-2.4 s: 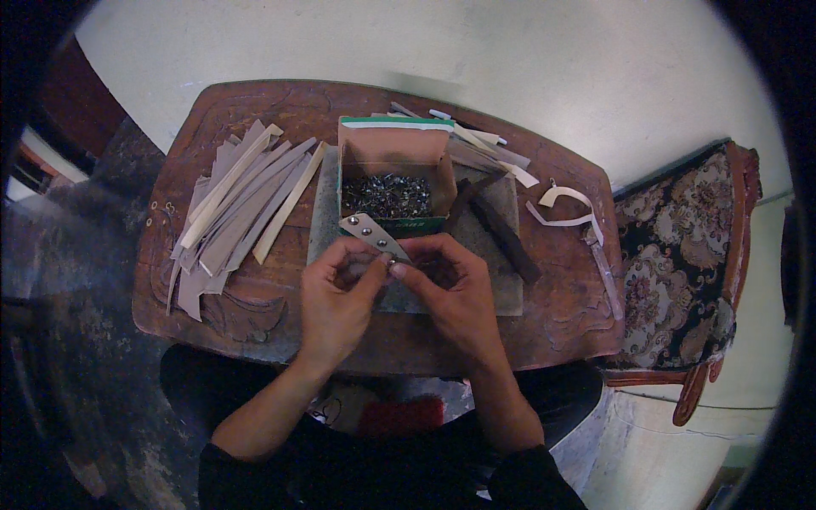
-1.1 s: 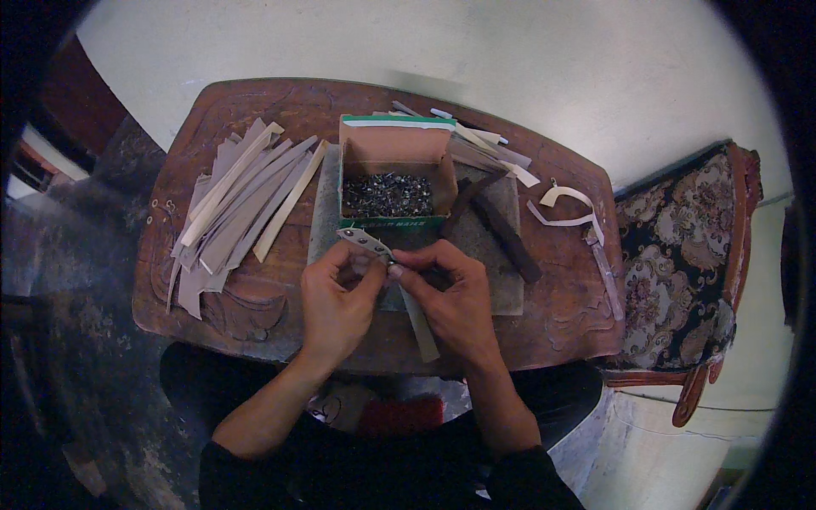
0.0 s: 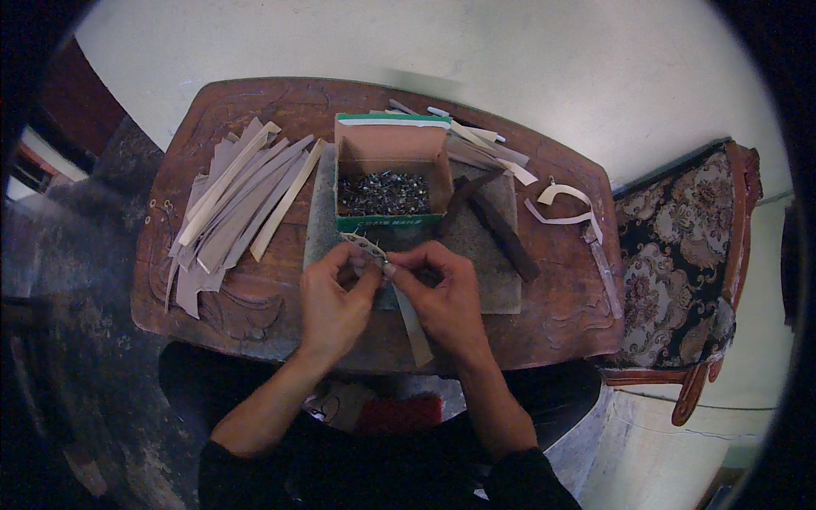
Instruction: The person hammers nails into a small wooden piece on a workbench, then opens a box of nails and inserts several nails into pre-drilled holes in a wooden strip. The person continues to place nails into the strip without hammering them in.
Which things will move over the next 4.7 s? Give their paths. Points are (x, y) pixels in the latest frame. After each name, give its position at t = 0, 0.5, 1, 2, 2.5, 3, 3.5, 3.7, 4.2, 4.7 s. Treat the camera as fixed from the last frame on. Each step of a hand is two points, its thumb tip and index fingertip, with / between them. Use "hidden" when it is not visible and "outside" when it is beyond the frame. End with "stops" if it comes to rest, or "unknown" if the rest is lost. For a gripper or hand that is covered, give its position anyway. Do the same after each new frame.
left hand: (379, 264)/(379, 262) (384, 255)/(386, 255) (382, 261)/(379, 267) (393, 264)/(392, 253) (389, 254)/(389, 268) (396, 259)/(400, 270) (386, 250)/(391, 269) (395, 260)/(394, 267) (378, 257)/(380, 266) (377, 254)/(384, 266)
right hand: (392, 272)/(394, 260) (400, 273)/(401, 258) (392, 276)/(397, 265) (400, 279)/(405, 257) (407, 292)/(413, 263) (403, 281)/(408, 272) (401, 283)/(404, 266) (405, 281)/(408, 260) (417, 247)/(418, 227) (386, 189)/(382, 175)

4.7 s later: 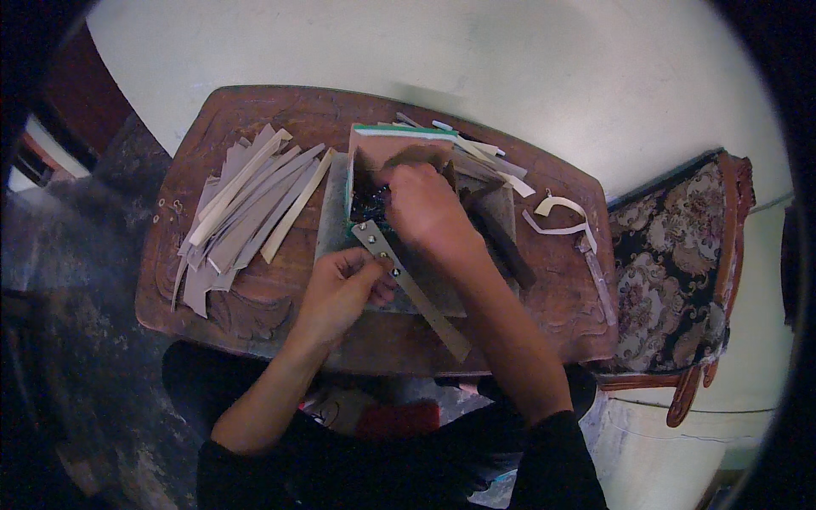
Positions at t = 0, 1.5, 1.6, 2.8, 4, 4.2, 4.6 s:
tapered beige studded strip: (407, 284) (405, 275) (405, 274) (405, 266) (401, 264) (400, 265) (394, 260)
small round metal stud: (395, 272) (394, 258) (394, 257) (395, 251) (388, 254) (386, 255) (381, 255)
small round metal stud: hidden (422, 274) (423, 274) (412, 276) (401, 274) (397, 273) (394, 268)
left hand: (384, 260)/(390, 272) (398, 271)/(395, 252) (396, 270)/(393, 251) (395, 262)/(387, 245) (392, 264)/(385, 250) (392, 265)/(381, 251) (387, 261)/(377, 252)
right hand: (393, 198)/(389, 185) (427, 283)/(421, 270) (427, 286)/(422, 272) (415, 283)/(411, 270) (407, 276)/(411, 261) (402, 282)/(406, 261) (399, 277)/(403, 262)

